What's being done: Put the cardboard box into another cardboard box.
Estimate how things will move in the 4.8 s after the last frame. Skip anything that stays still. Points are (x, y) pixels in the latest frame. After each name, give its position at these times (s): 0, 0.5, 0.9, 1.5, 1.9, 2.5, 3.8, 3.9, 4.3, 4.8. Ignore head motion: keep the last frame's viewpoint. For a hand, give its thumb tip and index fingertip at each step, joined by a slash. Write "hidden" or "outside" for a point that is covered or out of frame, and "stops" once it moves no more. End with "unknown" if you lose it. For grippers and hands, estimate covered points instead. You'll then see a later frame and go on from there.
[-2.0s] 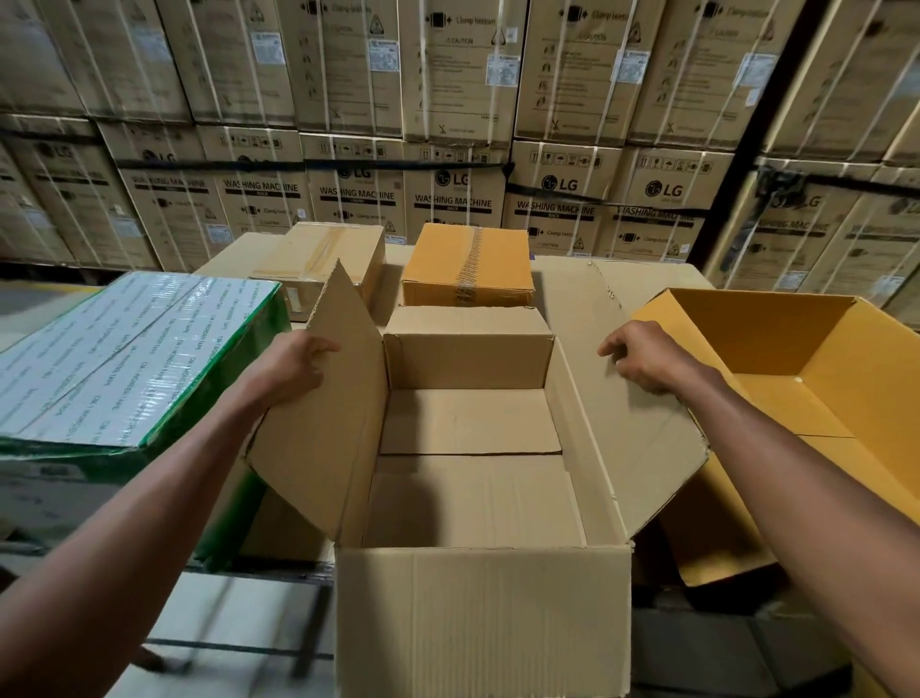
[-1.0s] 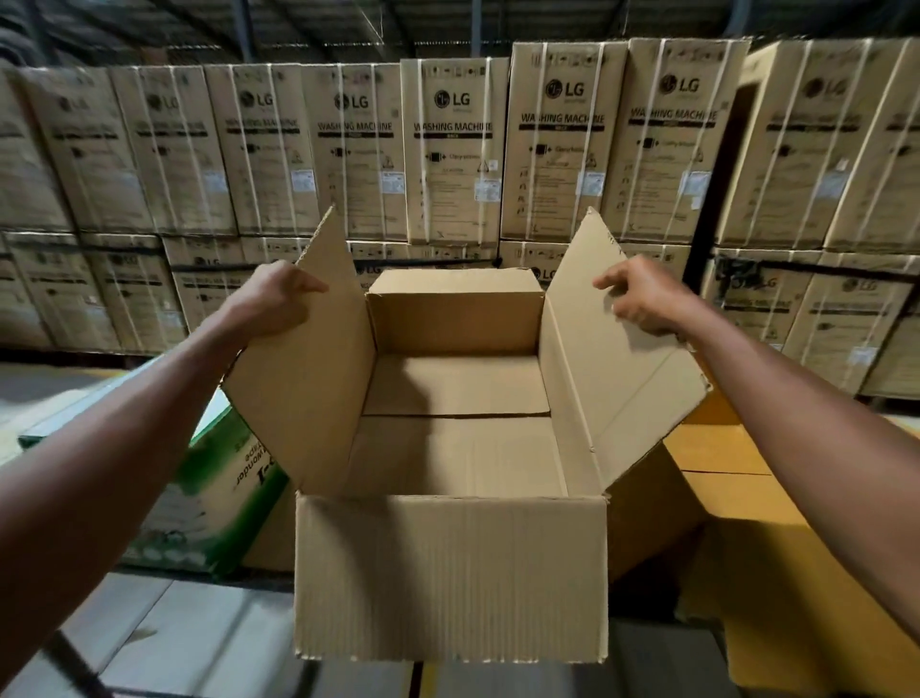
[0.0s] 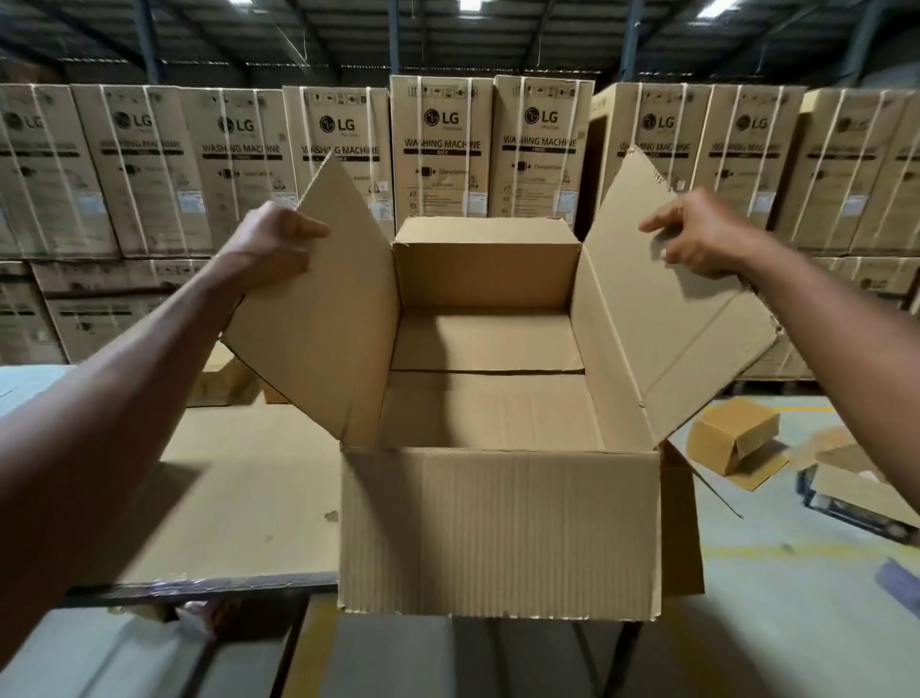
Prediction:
plain brown open cardboard box: (492, 381) (550, 390) (545, 404) (535, 412) (525, 447) (522, 460) (524, 452) (525, 450) (537, 440) (537, 440)
left hand: (303, 261)/(325, 231) (415, 273)/(429, 247) (425, 265)/(438, 246) (448, 285)/(456, 268) (440, 330)/(449, 318) (436, 373)/(445, 355) (456, 364)/(456, 339) (460, 362)/(459, 336) (481, 365)/(477, 333) (432, 410)/(417, 385)
right hand: (673, 261)/(651, 229) (705, 274)/(684, 250) (686, 263)/(664, 251) (664, 286)/(645, 274) (639, 333)/(623, 320) (639, 361)/(620, 355) (619, 369)/(614, 364) (619, 365)/(613, 359) (598, 357)/(590, 350) (496, 394)/(483, 382)

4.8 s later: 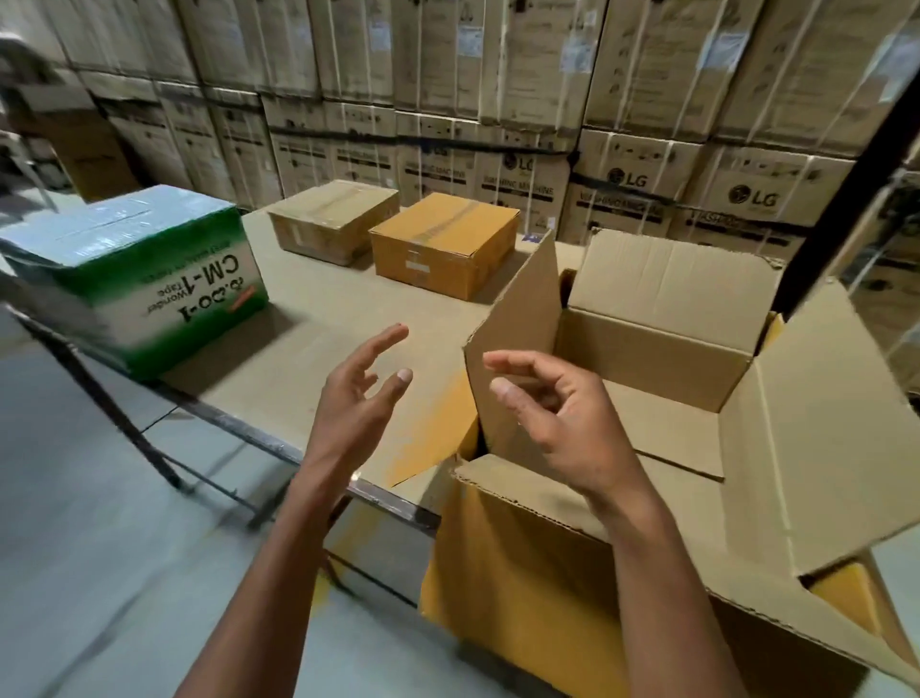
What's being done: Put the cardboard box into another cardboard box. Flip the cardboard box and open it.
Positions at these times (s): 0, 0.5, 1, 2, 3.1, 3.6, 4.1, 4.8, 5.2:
orange Eveready cardboard box: (444, 245) (444, 245) (444, 245) (444, 245) (407, 265) (364, 303) (331, 321) (334, 313) (313, 300)
left hand: (413, 367)/(409, 323) (265, 424)/(274, 398) (306, 382)/(316, 368) (365, 254)/(371, 249) (346, 263)/(345, 261) (289, 306)/(286, 303) (254, 340)/(255, 333) (261, 359)/(263, 335) (243, 370)/(252, 353)
right hand: (498, 384)/(487, 357) (287, 418)/(286, 397) (341, 382)/(343, 370) (427, 261)/(436, 259) (424, 294)/(435, 289) (381, 346)/(393, 336) (331, 367)/(374, 356) (344, 340)/(374, 305) (267, 302)/(284, 264)

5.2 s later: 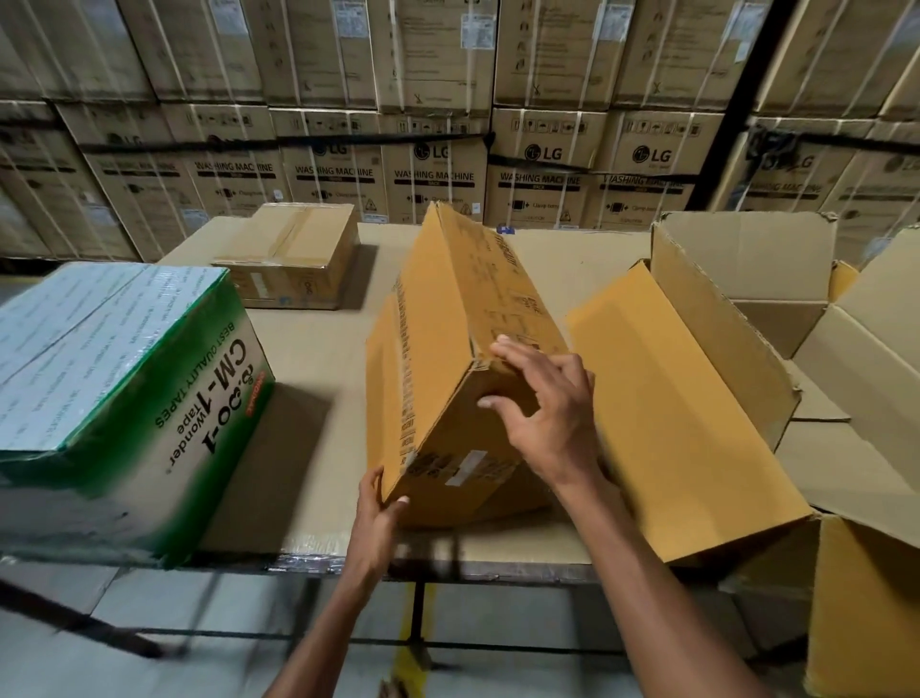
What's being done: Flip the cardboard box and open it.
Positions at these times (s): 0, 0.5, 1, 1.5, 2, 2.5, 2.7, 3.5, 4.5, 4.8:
orange Eveready cardboard box: (460, 371) (407, 373) (385, 377) (351, 377) (410, 410) (435, 436) (434, 436) (430, 431) (440, 432) (432, 432)
left hand: (410, 494)/(388, 464) (469, 333)/(463, 294) (451, 412)/(451, 376) (376, 398)/(379, 363) (307, 431)/(299, 381) (344, 511)/(305, 445) (356, 529)/(317, 450) (254, 490)/(280, 524) (382, 407)/(384, 403) (365, 364)/(371, 369)
right hand: (481, 400)/(500, 342) (419, 419)/(403, 408) (501, 527)/(494, 524) (480, 497)/(482, 490) (574, 457)/(564, 466) (599, 500)/(584, 514) (601, 497)/(587, 508) (606, 504)/(587, 513) (478, 423)/(483, 410) (495, 368)/(494, 369)

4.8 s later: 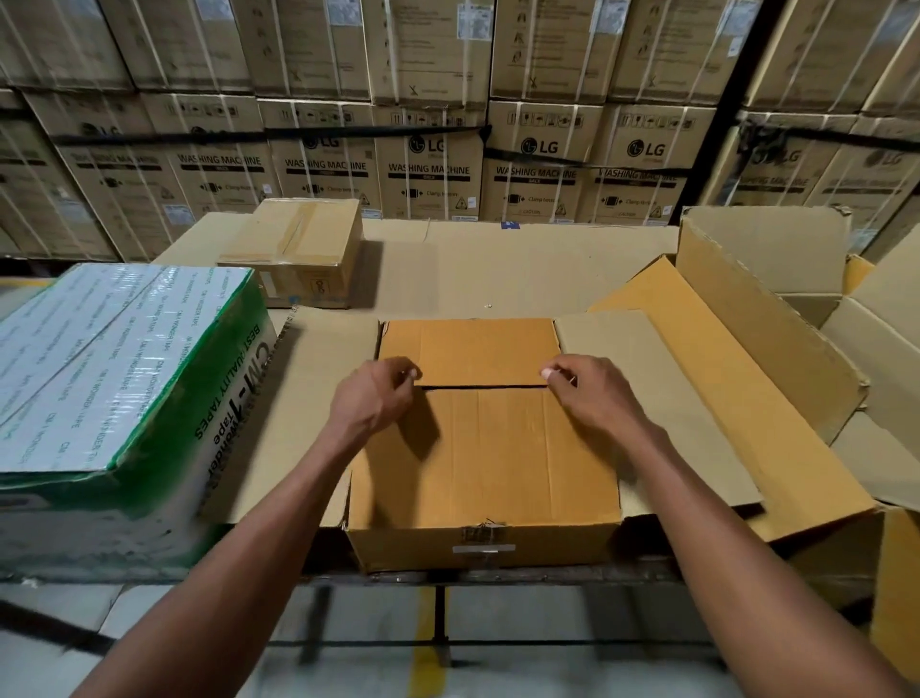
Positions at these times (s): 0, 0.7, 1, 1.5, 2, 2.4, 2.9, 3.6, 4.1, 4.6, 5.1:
orange Eveready cardboard box: (479, 436) (476, 456) (473, 443) (478, 442) (475, 448) (476, 439) (472, 431) (477, 441) (477, 441) (477, 441) (484, 445)
left hand: (414, 368)/(416, 373) (430, 568)/(445, 507) (433, 557)/(445, 537) (461, 522)/(459, 511) (456, 447)/(455, 408) (451, 372)/(440, 338) (435, 340)/(437, 299) (436, 396)/(426, 384) (352, 530)/(345, 506) (362, 506)/(351, 472) (346, 479)/(335, 443)
right hand: (548, 369)/(544, 370) (530, 586)/(502, 516) (513, 563)/(507, 531) (514, 574)/(494, 509) (480, 514)/(482, 492) (500, 480)/(497, 471) (509, 483)/(502, 472) (518, 467)/(511, 460) (551, 480)/(540, 472) (664, 506)/(659, 485) (686, 463)/(687, 428)

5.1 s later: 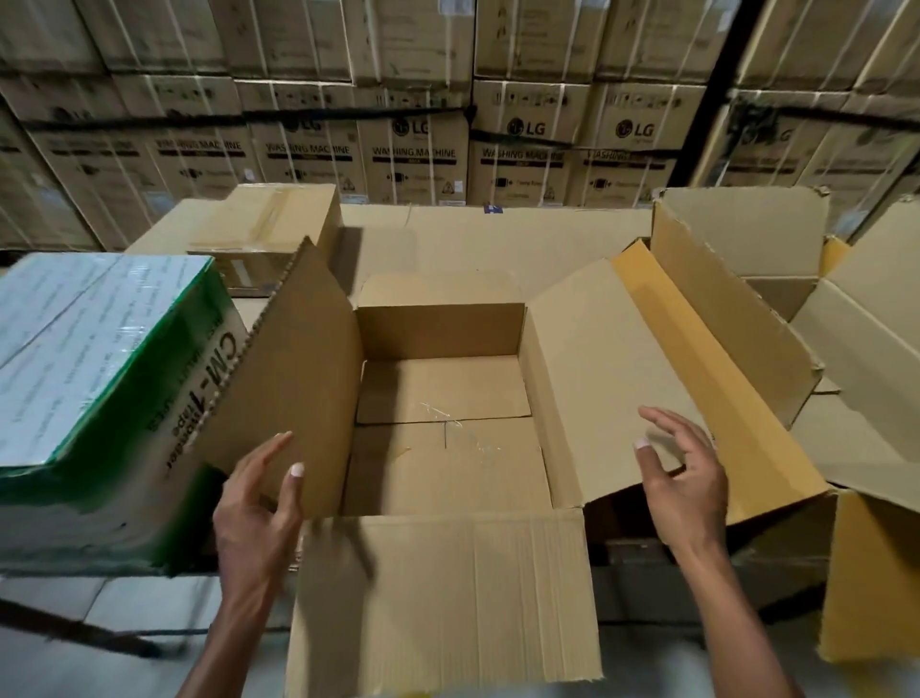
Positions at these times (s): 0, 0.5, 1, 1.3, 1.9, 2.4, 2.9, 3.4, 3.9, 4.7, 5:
orange Eveready cardboard box: (446, 432) (434, 436) (440, 427) (440, 423) (459, 405) (481, 358) (624, 324) outside outside outside (851, 343)
left hand: (298, 469)/(287, 433) (256, 407)/(266, 391) (295, 359)/(307, 339) (288, 342)/(317, 325) (262, 309)/(297, 291) (172, 169)/(234, 134) outside unknown
right hand: (641, 447)/(643, 412) (629, 388)/(618, 372) (572, 341)/(561, 324) (595, 338)/(566, 328) (647, 295)/(608, 279) (753, 171)/(728, 125) outside unknown

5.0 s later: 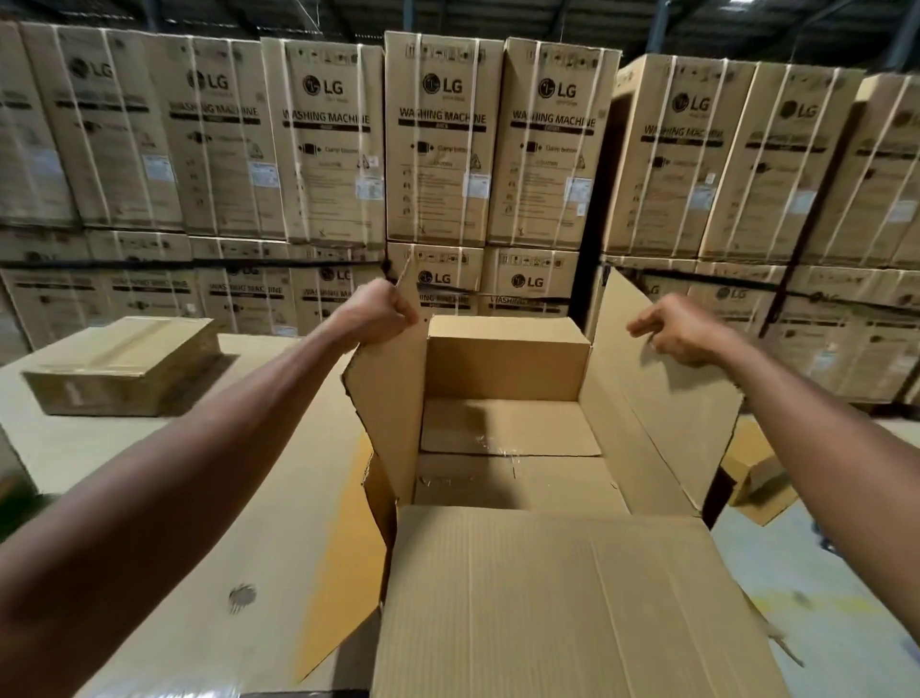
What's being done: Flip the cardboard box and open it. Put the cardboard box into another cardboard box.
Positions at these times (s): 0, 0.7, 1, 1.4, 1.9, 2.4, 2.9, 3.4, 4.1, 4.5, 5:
orange Eveready cardboard box: (520, 468) (512, 500) (510, 509) (511, 507) (511, 496) (511, 496) (511, 496) (511, 496) hidden hidden hidden
left hand: (400, 318)/(415, 315) (417, 398)/(431, 392) (412, 422)/(427, 413) (413, 414)/(430, 391) (450, 435)/(465, 417) (453, 467)/(458, 433) (169, 668)/(185, 624) outside/(66, 684) (85, 508)/(101, 508) (82, 436)/(89, 428) (158, 506)/(163, 505)
right hand: (669, 347)/(636, 329) (638, 416)/(616, 400) (630, 431)/(607, 415) (630, 433)/(625, 427) (599, 447)/(604, 440) (582, 451)/(573, 442) (274, 630)/(262, 617) (142, 679)/(136, 671) (137, 513)/(134, 509) (133, 412)/(133, 417) (123, 355)/(159, 372)

